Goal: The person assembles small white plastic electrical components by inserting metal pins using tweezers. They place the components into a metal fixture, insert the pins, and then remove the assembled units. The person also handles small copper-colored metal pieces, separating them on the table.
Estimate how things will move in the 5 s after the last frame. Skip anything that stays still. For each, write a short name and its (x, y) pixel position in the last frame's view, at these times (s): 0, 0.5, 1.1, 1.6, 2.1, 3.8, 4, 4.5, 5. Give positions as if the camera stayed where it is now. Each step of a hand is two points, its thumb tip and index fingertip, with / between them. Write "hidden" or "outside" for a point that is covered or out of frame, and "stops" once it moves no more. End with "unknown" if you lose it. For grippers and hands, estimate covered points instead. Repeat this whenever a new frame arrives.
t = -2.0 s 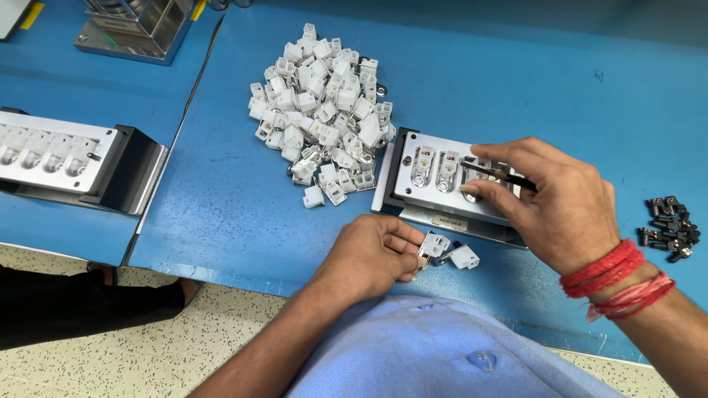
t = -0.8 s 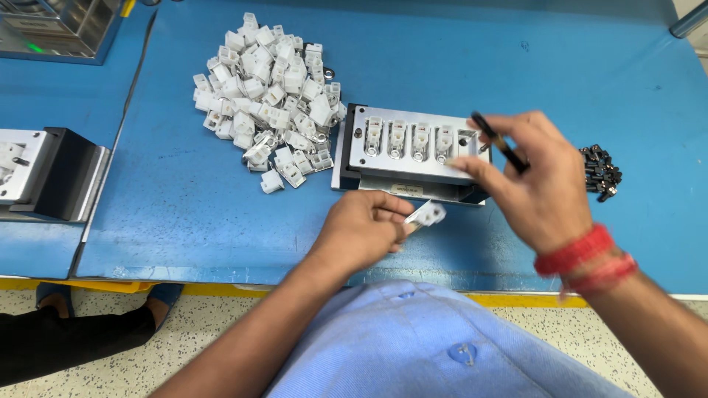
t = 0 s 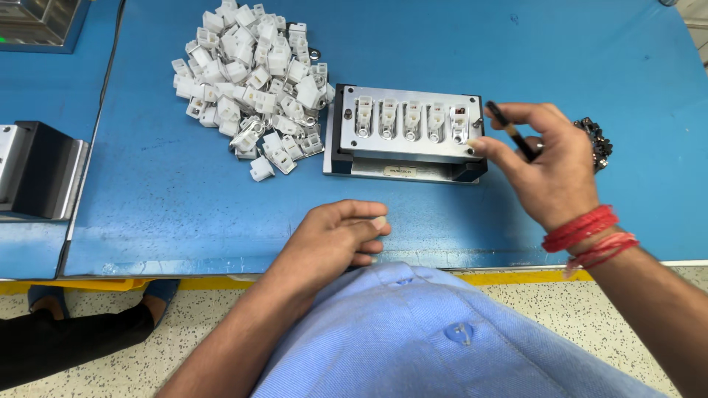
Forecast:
black tweezers: (511, 130) (522, 162) (507, 182) (527, 178) (528, 178) (522, 208) (528, 211) (514, 198) (489, 187)
pile of white plastic connectors: (252, 88) (252, 88) (252, 88) (265, 91) (269, 92) hidden (310, 140) (300, 126) (263, 119)
left hand: (382, 223)/(385, 214) (379, 241)/(380, 241) outside (276, 9)/outside (204, 19)/(217, 19) unknown
right hand: (472, 141)/(489, 110) (493, 159)/(505, 141) (476, 191)/(498, 174) (482, 193)/(522, 177) (482, 192)/(520, 178) (510, 213)/(521, 200) (516, 216)/(535, 203) (502, 205)/(517, 194) (475, 194)/(482, 186)

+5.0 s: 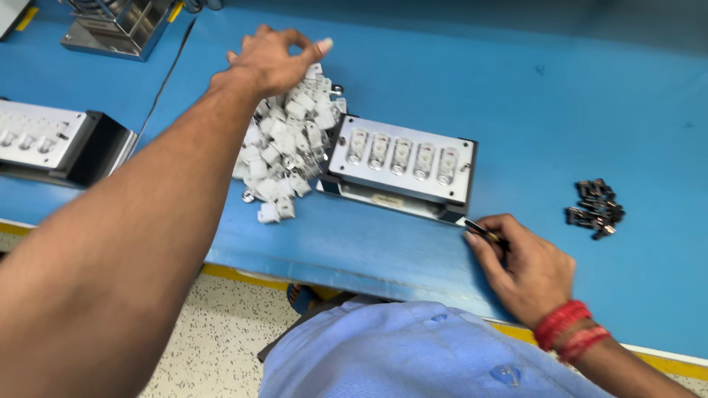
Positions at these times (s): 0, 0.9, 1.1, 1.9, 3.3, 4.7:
black tweezers: (487, 234) (489, 191) (485, 182) hidden (478, 258) (442, 206)
pile of white plastic connectors: (288, 135) (271, 132) stops
left hand: (335, 42)/(310, 39) outside/(361, 390) outside outside (421, 290)/(415, 290) (354, 211)/(328, 195)
right hand: (471, 238)/(481, 232) (474, 199)/(491, 191) (459, 194)/(476, 193) unknown

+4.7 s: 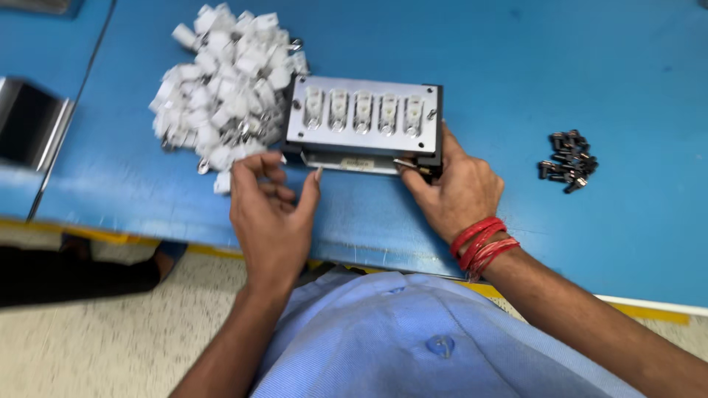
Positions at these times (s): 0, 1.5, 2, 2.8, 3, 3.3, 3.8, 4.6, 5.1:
black tweezers: (414, 166) (660, 192) (604, 179) (590, 179) (576, 186) (546, 209) (528, 199) (529, 180) (538, 199)
left hand: (320, 175)/(291, 160) (317, 174)/(290, 128) (538, 199)/(531, 157) (540, 213)/(538, 172) (532, 222)/(532, 180) (499, 237)/(503, 197) (490, 236)/(480, 208) (494, 234)/(482, 203) (544, 166)/(537, 150)
right hand: (403, 168)/(433, 117) (626, 198)/(608, 200) (590, 187)/(571, 185) (572, 184)/(559, 197) (558, 192)/(546, 208) (529, 212)/(520, 219) (510, 225)/(508, 201) (504, 191)/(517, 192) (514, 196)/(524, 185)

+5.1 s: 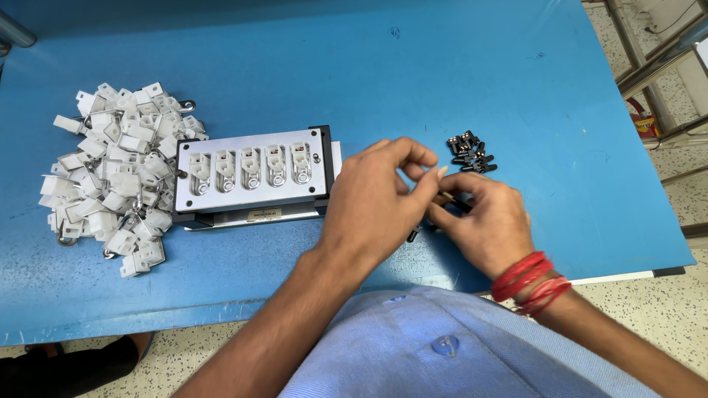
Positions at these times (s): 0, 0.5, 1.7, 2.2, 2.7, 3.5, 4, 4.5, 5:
black tweezers: (454, 200) (503, 150) (510, 203) (507, 188) (497, 183) (490, 183) (466, 211) (474, 244) (432, 214)
left hand: (433, 175)/(427, 161) (456, 179)/(452, 161) (468, 210)/(467, 185) (466, 211)/(459, 190) (453, 186)/(445, 178) (417, 196)/(426, 215) (418, 211)/(429, 234) (429, 241)/(435, 260) (403, 233)/(406, 239)
right hand: (431, 203)/(439, 189) (475, 183)/(483, 150) (476, 227)/(490, 201) (475, 207)/(486, 193) (467, 206)/(478, 201) (459, 206)/(456, 190) (437, 232)/(438, 208) (444, 260)/(451, 236) (408, 242)/(414, 219)

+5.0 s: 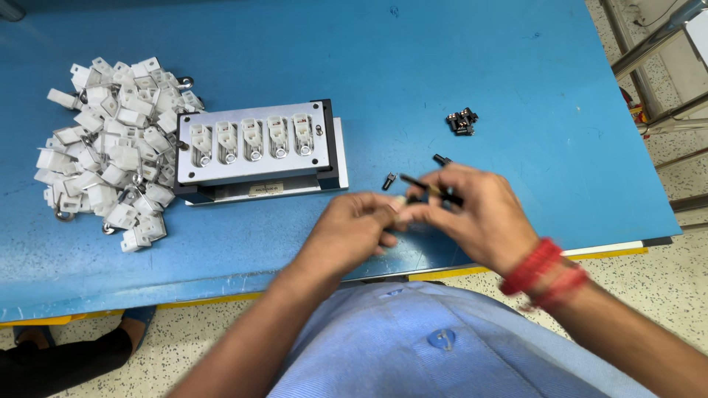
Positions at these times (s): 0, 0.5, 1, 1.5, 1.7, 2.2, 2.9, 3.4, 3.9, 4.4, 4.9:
black tweezers: (431, 189) (494, 123) (441, 97) (504, 122) (518, 144) (512, 173) (501, 173) (505, 182) (486, 161) (478, 167) (485, 168)
pile of small black and copper pins: (461, 122) (460, 121) (421, 127) (390, 134) stops
left hand: (403, 209)/(405, 216) (388, 201)/(391, 185) (373, 209)/(373, 202) (364, 221)/(360, 213) (389, 205)/(392, 187) (388, 206)/(386, 184) (393, 220)/(386, 210) (383, 235)/(365, 209) (377, 235)/(358, 210) (369, 223)/(354, 203) (354, 208)/(350, 201)
right hand: (408, 217)/(414, 196) (462, 140)/(472, 127) (433, 114)/(431, 115) (493, 139)/(483, 136) (504, 158)/(495, 156) (499, 189)/(491, 189) (490, 193)/(479, 193) (478, 196)/(477, 192) (463, 178)/(472, 180) (452, 187)/(461, 185) (464, 192)/(463, 176)

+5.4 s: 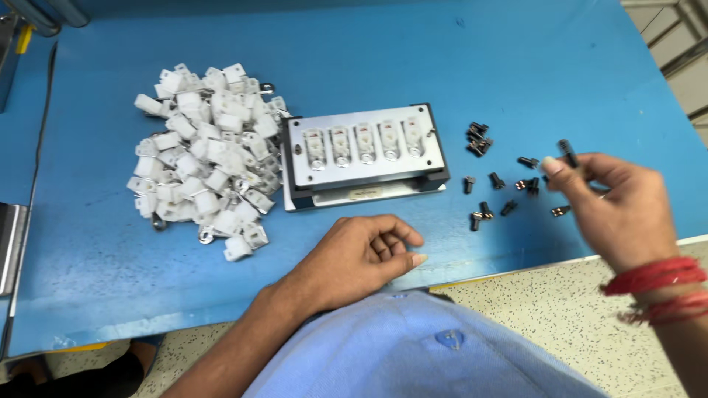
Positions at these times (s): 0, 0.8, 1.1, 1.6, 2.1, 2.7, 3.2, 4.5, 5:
black tweezers: (573, 160) (384, 230) (384, 226) (396, 239) (395, 234) (368, 251) (370, 223) (366, 143) (354, 142)
left hand: (416, 260)/(414, 248) (383, 239)/(376, 216) (381, 236)/(372, 225) (378, 245)/(385, 237) unknown
right hand: (541, 174)/(547, 177) (395, 234)/(376, 233) (401, 237)/(380, 227) (410, 239)/(398, 242) (393, 231)/(390, 234) (359, 263)/(354, 262) (360, 234)/(363, 226) (346, 149)/(366, 150) (321, 144)/(344, 143)

